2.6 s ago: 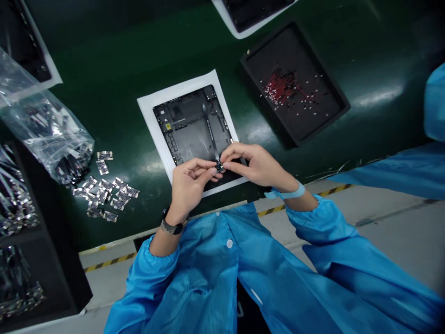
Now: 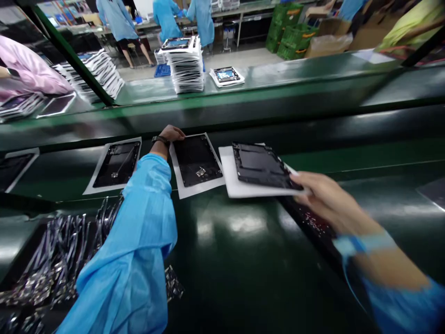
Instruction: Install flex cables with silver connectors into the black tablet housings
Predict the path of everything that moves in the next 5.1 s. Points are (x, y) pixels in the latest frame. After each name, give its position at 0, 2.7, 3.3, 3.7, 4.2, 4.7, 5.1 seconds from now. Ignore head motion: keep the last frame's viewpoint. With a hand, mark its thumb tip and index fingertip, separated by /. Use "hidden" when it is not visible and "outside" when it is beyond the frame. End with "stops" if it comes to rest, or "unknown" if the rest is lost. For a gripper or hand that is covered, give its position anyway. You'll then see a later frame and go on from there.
black tablet housing on white sheet: (197, 160) (165, 171) stops
black tablet housing on white sheet: (263, 167) (250, 243) (248, 237) stops
flex cable with silver connector: (200, 170) (189, 216) stops
flex cable with silver connector: hidden (93, 312) (233, 236) (240, 229) (246, 230) (265, 229) (267, 234)
left hand: (188, 137)/(186, 137) outside (251, 306)/(241, 289) (254, 293)/(245, 278) (259, 290)/(250, 277) (276, 283)/(271, 272) (282, 282)/(278, 276)
right hand: (288, 178)/(291, 181) (275, 283)/(279, 282) (269, 272)/(269, 274) (266, 271)/(265, 273) (276, 275)/(273, 278) (284, 277)/(282, 280) (285, 281)/(284, 285)

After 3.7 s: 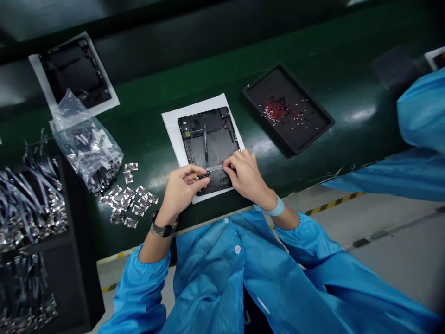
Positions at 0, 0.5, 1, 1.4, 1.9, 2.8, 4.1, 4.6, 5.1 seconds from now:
black tablet housing on white sheet: (209, 150) (209, 150) (209, 150) (209, 150) (209, 150) (209, 150) (212, 157) (149, 80) (145, 69)
flex cable with silver connector: (206, 148) (212, 148) (228, 142) (229, 147) (229, 149) (228, 150) (143, 69) stops
left hand: (212, 180)/(206, 175) (216, 177)/(210, 173) (231, 169)/(228, 165) (235, 167)/(233, 165) (237, 166)/(234, 166) (237, 166)/(234, 166) (188, 118)/(184, 111) (113, 25)/(123, 25) (59, 24)/(59, 28)
right hand: (226, 167)/(225, 169) (232, 165)/(229, 168) (239, 164)/(237, 167) (239, 166)/(238, 169) (240, 167)/(241, 171) (238, 166)/(239, 171) (255, 156)/(250, 160) (261, 158)/(254, 150) unknown

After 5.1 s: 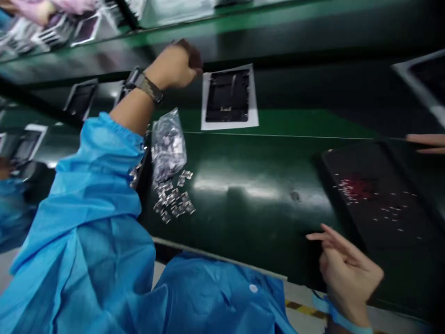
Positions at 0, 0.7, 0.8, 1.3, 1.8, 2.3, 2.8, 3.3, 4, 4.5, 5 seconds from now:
thin black flex cable: hidden hidden hidden hidden (160, 170) (210, 189) (215, 208) (213, 210) (221, 207) (224, 216) (239, 209)
small silver connector board: hidden hidden hidden hidden (157, 206) (179, 200) (197, 205) (196, 204) (198, 208) (211, 207) (212, 214)
left hand: (197, 73)/(195, 73) (180, 189)/(181, 189) (180, 191)/(181, 189) (179, 202)/(179, 197) (149, 214)/(148, 207) (174, 211)/(171, 201) (191, 216)/(188, 203) (192, 211)/(189, 197) (192, 217)/(191, 211) (206, 215)/(209, 205) (207, 226)/(209, 227)

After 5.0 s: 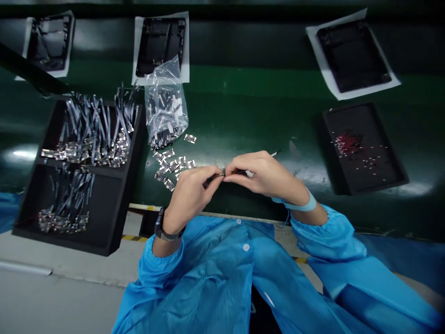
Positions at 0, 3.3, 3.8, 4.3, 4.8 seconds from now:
black tablet housing on white sheet: (353, 56) (254, 152) (256, 159) (257, 154) (257, 154)
thin black flex cable: (249, 166) (141, 159) stops
small silver connector board: (221, 173) (142, 186) stops
flex cable with silver connector: hidden hidden hidden (174, 191) (276, 155)
right hand: (225, 178)/(230, 181) (287, 173)/(283, 184) (274, 184)/(277, 185) (273, 184)/(270, 183) (276, 178)/(271, 177)

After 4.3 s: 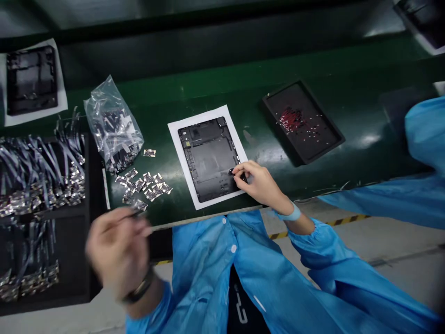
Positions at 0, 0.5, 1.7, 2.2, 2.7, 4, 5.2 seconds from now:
black tablet housing on white sheet: (211, 159) (211, 159) (211, 159) (211, 159) (211, 159) hidden (36, 104)
flex cable with silver connector: (136, 214) (234, 149) (237, 163) (239, 162) (241, 162) (32, 114) (32, 114)
left hand: (157, 200)/(158, 194) (220, 167)/(215, 164) (227, 176)/(224, 174) (228, 177)/(224, 175) (230, 178)/(226, 176) unknown
right hand: (237, 176)/(234, 177) (238, 170)/(233, 170) (233, 180)/(233, 185) (233, 180)/(233, 184) (234, 181)/(236, 184) (259, 165)/(255, 166) (124, 163)/(123, 166)

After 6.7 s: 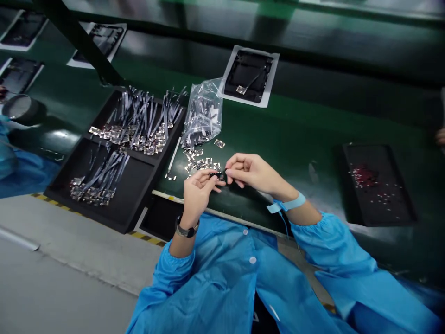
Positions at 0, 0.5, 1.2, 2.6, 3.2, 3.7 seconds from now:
thin black flex cable: (228, 173) (231, 175) (230, 181) (182, 181) (179, 164) (178, 157)
small silver connector board: (216, 173) (219, 177) (220, 183) hidden hidden hidden
left hand: (219, 175)/(216, 171) (221, 183)/(223, 170) (220, 187)/(225, 182) (189, 185)/(186, 179) (177, 183)/(173, 177) (180, 169)/(176, 162)
right hand: (224, 173)/(227, 171) (223, 181)/(228, 182) (225, 184)/(229, 184) (219, 168)/(220, 165) (193, 148)/(194, 151) (215, 117)/(218, 119)

